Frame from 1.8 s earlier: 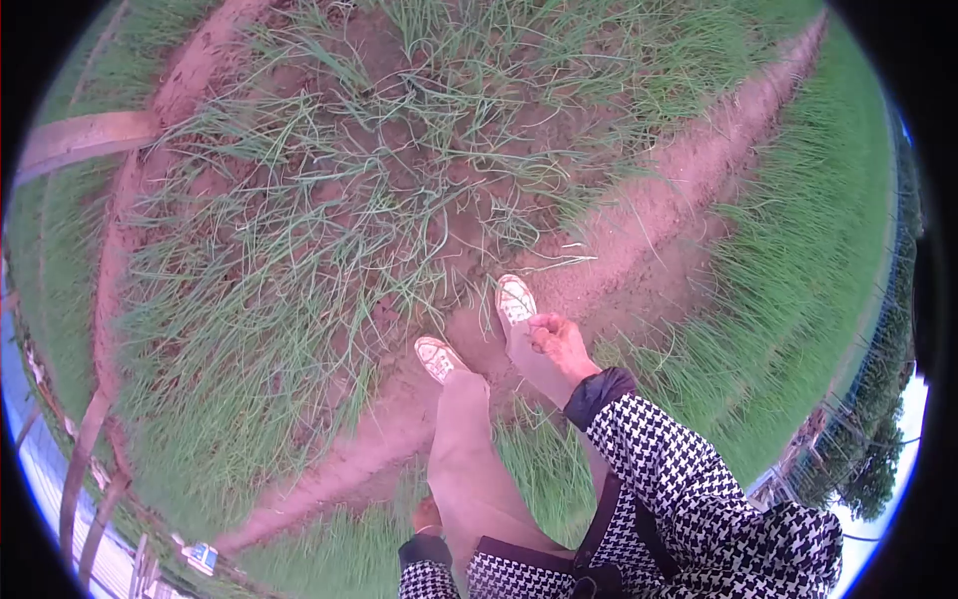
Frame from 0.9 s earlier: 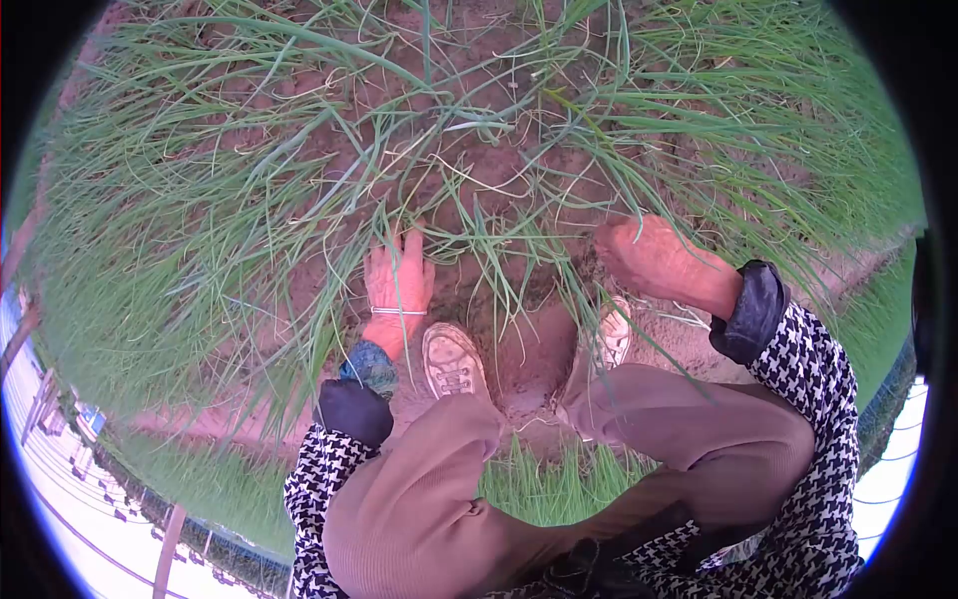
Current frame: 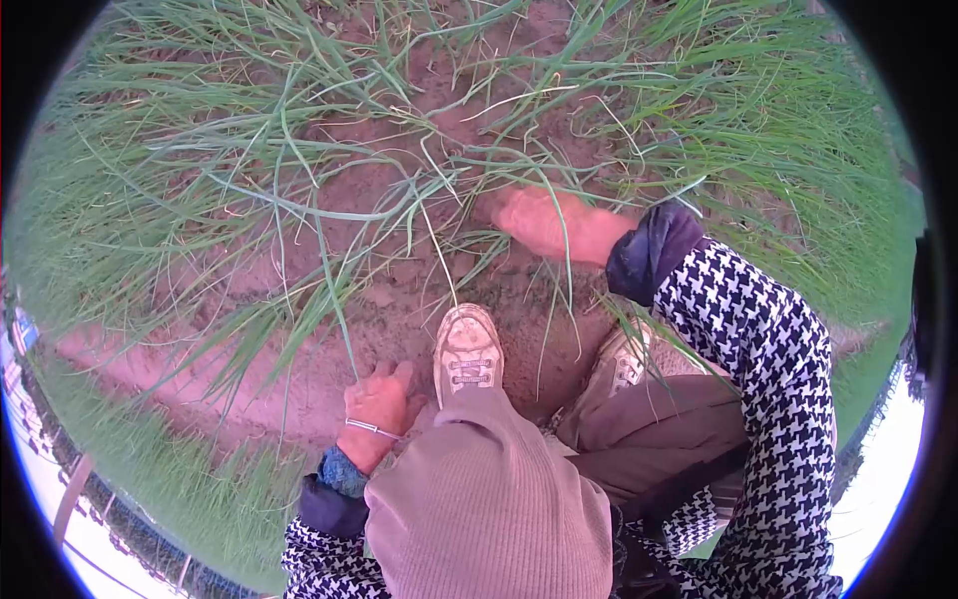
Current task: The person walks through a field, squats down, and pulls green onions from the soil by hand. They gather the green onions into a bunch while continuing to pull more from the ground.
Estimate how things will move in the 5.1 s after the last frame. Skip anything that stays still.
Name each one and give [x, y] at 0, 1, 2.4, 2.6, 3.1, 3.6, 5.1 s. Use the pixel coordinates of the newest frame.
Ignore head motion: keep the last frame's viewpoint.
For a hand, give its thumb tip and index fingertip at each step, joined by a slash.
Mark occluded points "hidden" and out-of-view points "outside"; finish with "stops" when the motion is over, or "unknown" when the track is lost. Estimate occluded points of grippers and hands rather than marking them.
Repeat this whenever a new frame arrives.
bunch of green onions: [467, 207] [442, 221] [438, 237] [440, 231] [471, 171] [425, 198] [536, 316]
left hand: [419, 403]/[409, 371] [410, 351]/[405, 331] [423, 339]/[418, 320] [422, 340]/[417, 320] [421, 341]/[417, 320] [416, 340]/[408, 312] [554, 301]/[556, 297]
right hand: [525, 231]/[509, 220] [466, 225]/[473, 229] [481, 246]/[469, 232] [474, 246]/[470, 232] [513, 177]/[501, 160] [445, 219]/[443, 206] [742, 272]/[741, 276]

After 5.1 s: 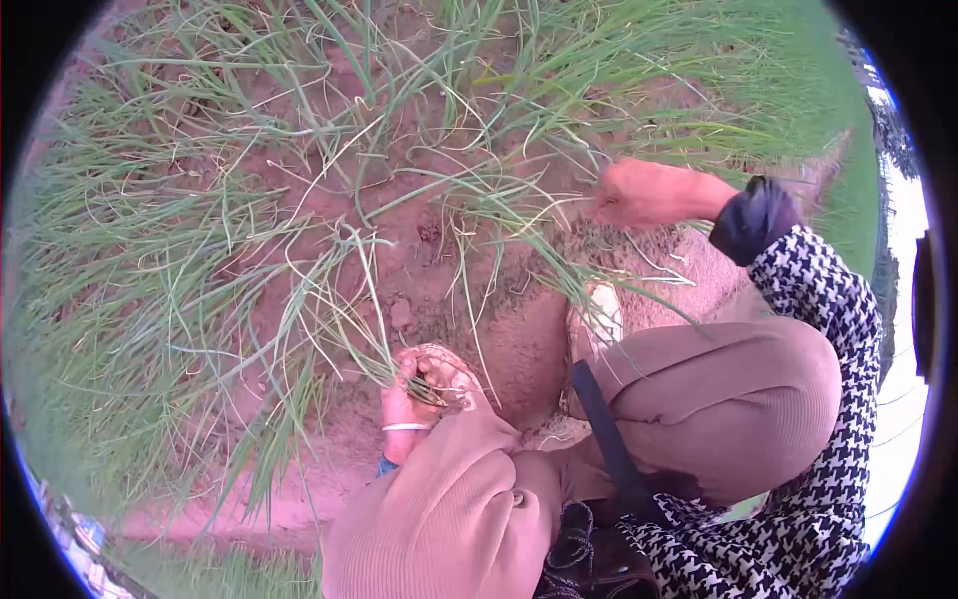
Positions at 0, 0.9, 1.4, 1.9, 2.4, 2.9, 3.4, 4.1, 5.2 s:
bunch of green onions: [398, 379] hidden hidden hidden [444, 346] [509, 294] [610, 235] [573, 280] [591, 272]
right hand: [601, 216]/[610, 216] [538, 197]/[528, 186] [528, 200]/[511, 189] [532, 190]/[522, 176] [529, 194]/[526, 187] [567, 250]/[556, 244] [680, 166]/[676, 169] [710, 123]/[715, 112] [695, 94]/[692, 99]

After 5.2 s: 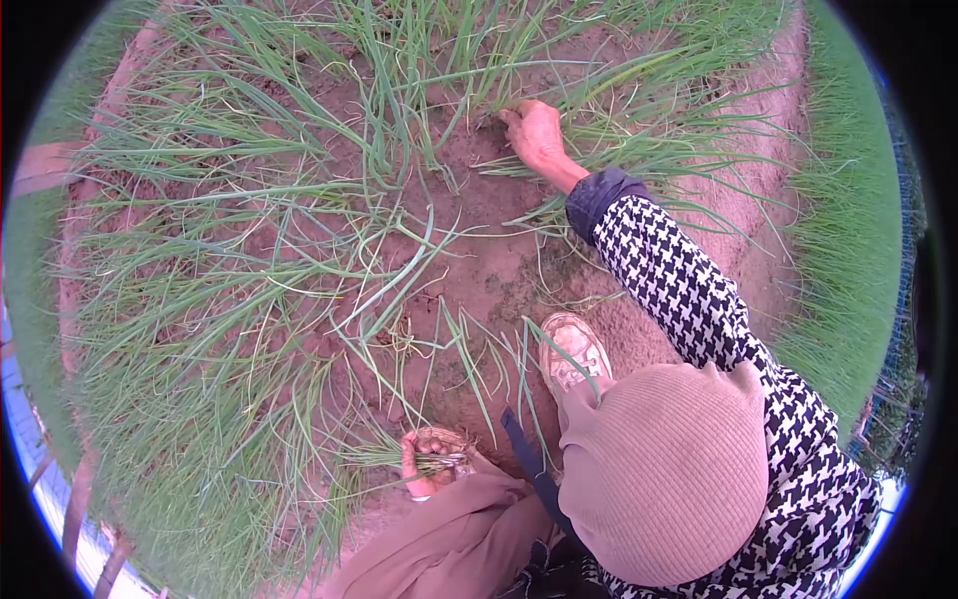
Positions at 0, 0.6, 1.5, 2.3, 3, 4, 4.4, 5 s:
bunch of green onions: [392, 457] [395, 452] hidden hidden hidden [323, 467] [321, 468] [290, 496]
right hand: [500, 114]/[508, 119] [461, 120]/[465, 124] [355, 248]/[361, 244] [328, 240]/[330, 239] [281, 244]/[279, 235] [249, 267]/[255, 266] [298, 286]/[292, 282] [208, 349]/[217, 337]

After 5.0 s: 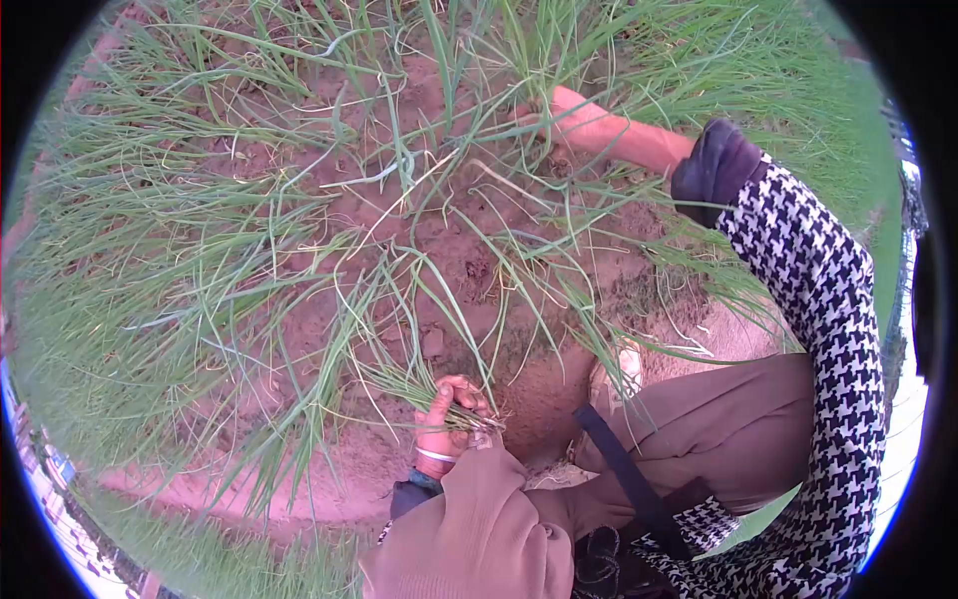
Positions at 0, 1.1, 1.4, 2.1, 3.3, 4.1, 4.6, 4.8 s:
bunch of green onions: [421, 395] [448, 377] [443, 387] [465, 407] [383, 457] [413, 376] [413, 376] [425, 357]
left hand: [444, 387]/[458, 382] [475, 367]/[489, 365] [470, 377]/[484, 373] [493, 398]/[507, 394] [402, 442]/[417, 437] [441, 366]/[454, 362] [433, 366]/[447, 362] [446, 347]/[460, 344]
right hand: [521, 129]/[525, 130] [517, 91]/[521, 87] [526, 63]/[531, 68] [535, 47]/[553, 60] [417, 172]/[434, 175] [516, 137]/[517, 125] [472, 195]/[459, 182] [479, 171]/[476, 158]

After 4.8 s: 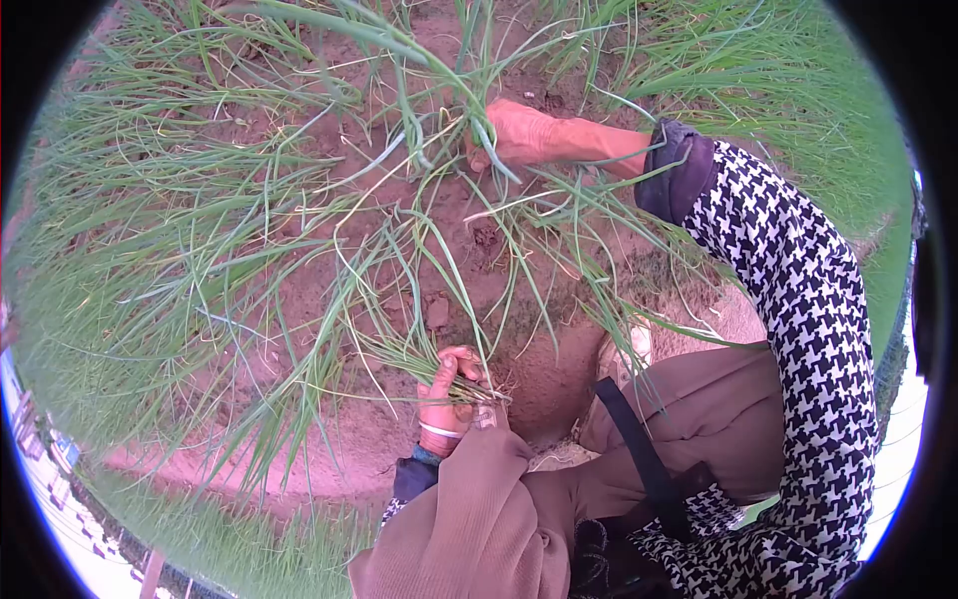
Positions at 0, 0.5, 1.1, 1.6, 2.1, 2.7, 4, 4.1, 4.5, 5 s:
bunch of green onions: [425, 370] [394, 420] [376, 431] [374, 432] [370, 426] [367, 419] [273, 560] [292, 552] [282, 531] [288, 489]
left hand: [448, 359]/[462, 354] [414, 409]/[428, 402] [392, 421]/[404, 416] [391, 423]/[404, 418] [387, 419]/[399, 415] [379, 413]/[394, 408] [254, 557]/[251, 547] [280, 539]/[279, 531] [279, 518]/[276, 506] [284, 481]/[286, 471]
right hand: [478, 161]/[474, 147] [411, 211]/[412, 191] [356, 219]/[371, 202] [347, 228]/[364, 206] [304, 246]/[316, 230] [298, 232]/[295, 203] [494, 427]/[489, 416] [486, 379]/[478, 367] [425, 327]/[423, 322] [353, 368]/[339, 360]

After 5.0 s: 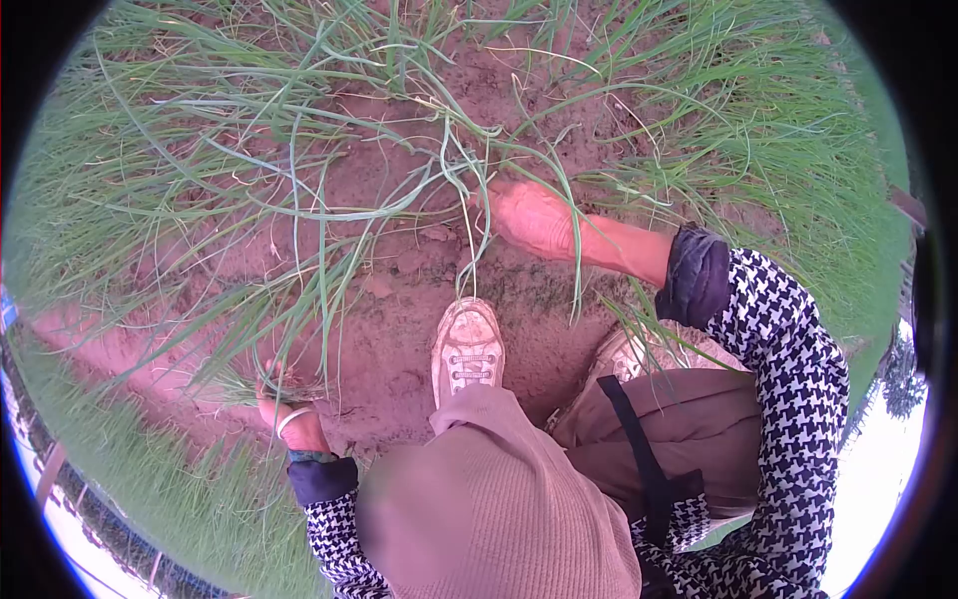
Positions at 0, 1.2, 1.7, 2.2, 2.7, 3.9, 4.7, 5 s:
bunch of green onions: [260, 389] [243, 379] [239, 372] [234, 371] [226, 366] [216, 365] hidden hidden
handful of green onions: [472, 187] [303, 270] [312, 221] [343, 152] [354, 81] [306, 91] [264, 241] [290, 158]
left hand: [259, 376]/[264, 360] [246, 362]/[254, 358] [249, 360]/[256, 357] [243, 360]/[250, 358] [237, 353]/[241, 351] [230, 354]/[234, 354] unknown
right hand: [506, 222]/[490, 204] [336, 290]/[328, 278] [337, 222]/[330, 204] [358, 169]/[365, 162] [365, 87]/[371, 81] [295, 114]/[304, 108] [291, 240]/[285, 238] [284, 178]/[293, 167]

